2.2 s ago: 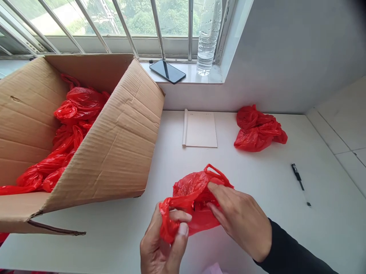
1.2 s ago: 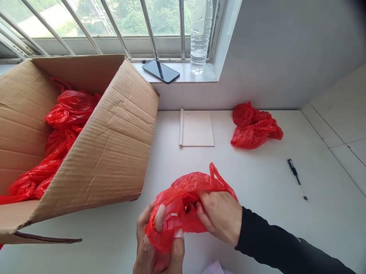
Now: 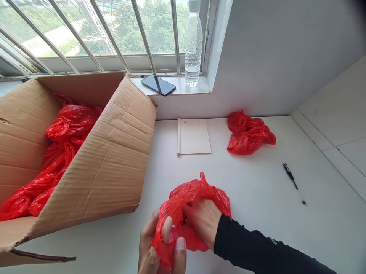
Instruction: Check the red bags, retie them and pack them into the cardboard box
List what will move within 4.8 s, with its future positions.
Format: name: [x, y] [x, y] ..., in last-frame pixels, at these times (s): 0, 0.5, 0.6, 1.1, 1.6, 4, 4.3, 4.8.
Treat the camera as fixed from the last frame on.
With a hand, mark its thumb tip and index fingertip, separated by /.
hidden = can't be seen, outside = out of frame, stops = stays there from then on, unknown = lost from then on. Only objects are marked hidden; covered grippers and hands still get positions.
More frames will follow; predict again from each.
left hand: [180, 234]/[174, 223] [181, 237]/[182, 236] [184, 236]/[184, 230] [184, 235]/[183, 229] [188, 236]/[188, 226] [188, 234]/[183, 224] [189, 234]/[182, 226] [191, 242]/[173, 236]
right hand: [186, 217]/[182, 215] [220, 207]/[212, 204] [218, 207]/[208, 202] [214, 201]/[210, 205] [209, 200]/[205, 202] [199, 204]/[199, 212] [200, 204]/[198, 213] [199, 211]/[198, 215]

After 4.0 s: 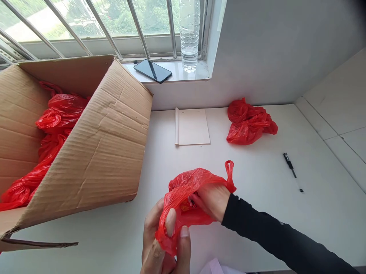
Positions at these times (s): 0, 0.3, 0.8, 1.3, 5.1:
left hand: [183, 222]/[176, 213] [184, 221]/[175, 215] [185, 229]/[167, 224] [184, 231]/[172, 223] [188, 230]/[177, 219]
right hand: [196, 193]/[196, 200] [197, 193]/[195, 201] [196, 200]/[195, 203] [199, 188]/[198, 192] unknown

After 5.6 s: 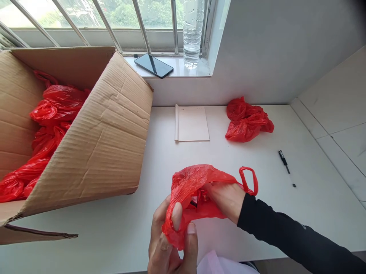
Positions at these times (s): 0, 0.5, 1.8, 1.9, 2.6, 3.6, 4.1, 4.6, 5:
red plastic bag: [198, 194] [201, 193] [209, 204] [207, 207] [193, 194] [197, 188] [196, 194] stops
left hand: [189, 220]/[181, 207] [194, 222]/[185, 209] [225, 204]/[208, 175] [223, 203]/[208, 178] [196, 177]/[191, 182] [166, 206]/[172, 187] [194, 198]/[197, 180] [190, 200]/[192, 180] [175, 203]/[174, 182]
right hand: [205, 201]/[198, 196] [202, 190]/[202, 191] [223, 189]/[211, 187] [215, 194]/[201, 192] [203, 175]/[193, 164] [219, 163]/[218, 169] [202, 189]/[199, 186] [209, 184]/[205, 182] [222, 172]/[220, 172]

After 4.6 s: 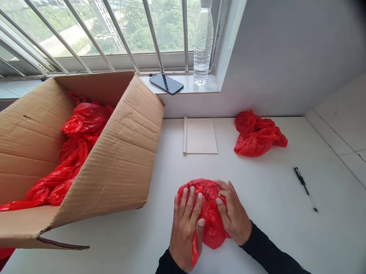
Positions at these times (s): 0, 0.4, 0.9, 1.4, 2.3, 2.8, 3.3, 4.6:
red plastic bag: [206, 212] [206, 209] [206, 205] [203, 205] [210, 226] [206, 214] [196, 203] [190, 203]
left hand: [199, 217]/[201, 195] [183, 219]/[184, 197] [202, 213]/[206, 194] [199, 214]/[201, 194] [185, 230]/[188, 207] [198, 227]/[201, 212] [192, 198]/[193, 200] [180, 205]/[183, 186]
right hand: [219, 201]/[215, 199] [233, 190]/[231, 189] [212, 208]/[205, 190] [215, 207]/[207, 189] [230, 198]/[222, 188] [222, 196]/[219, 187] [221, 182]/[222, 176] [205, 188]/[200, 184]

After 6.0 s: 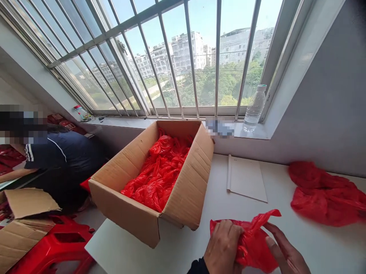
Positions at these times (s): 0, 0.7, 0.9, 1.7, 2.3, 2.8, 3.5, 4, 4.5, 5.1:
red plastic bag: [249, 244] [246, 242] [244, 241] [250, 246] [252, 247] [252, 249] [252, 251] [249, 255] [251, 260] [252, 263]
left hand: [241, 254]/[244, 239] [237, 248]/[235, 224] [238, 246]/[238, 226] [240, 245]/[236, 224] [235, 235]/[229, 219] [242, 231]/[246, 229] [248, 229]/[264, 243] [251, 248]/[250, 248] [241, 239]/[251, 230] [241, 247]/[247, 226]

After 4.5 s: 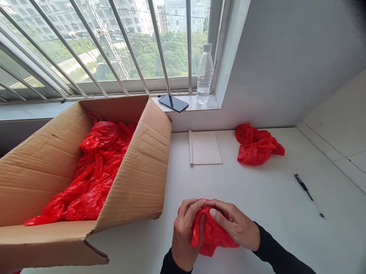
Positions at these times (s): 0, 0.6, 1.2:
left hand: [201, 213]/[207, 202] [201, 220]/[204, 199] [186, 222]/[189, 210]
right hand: [213, 208]/[203, 212] [211, 213]/[211, 220] [237, 201]/[231, 192]

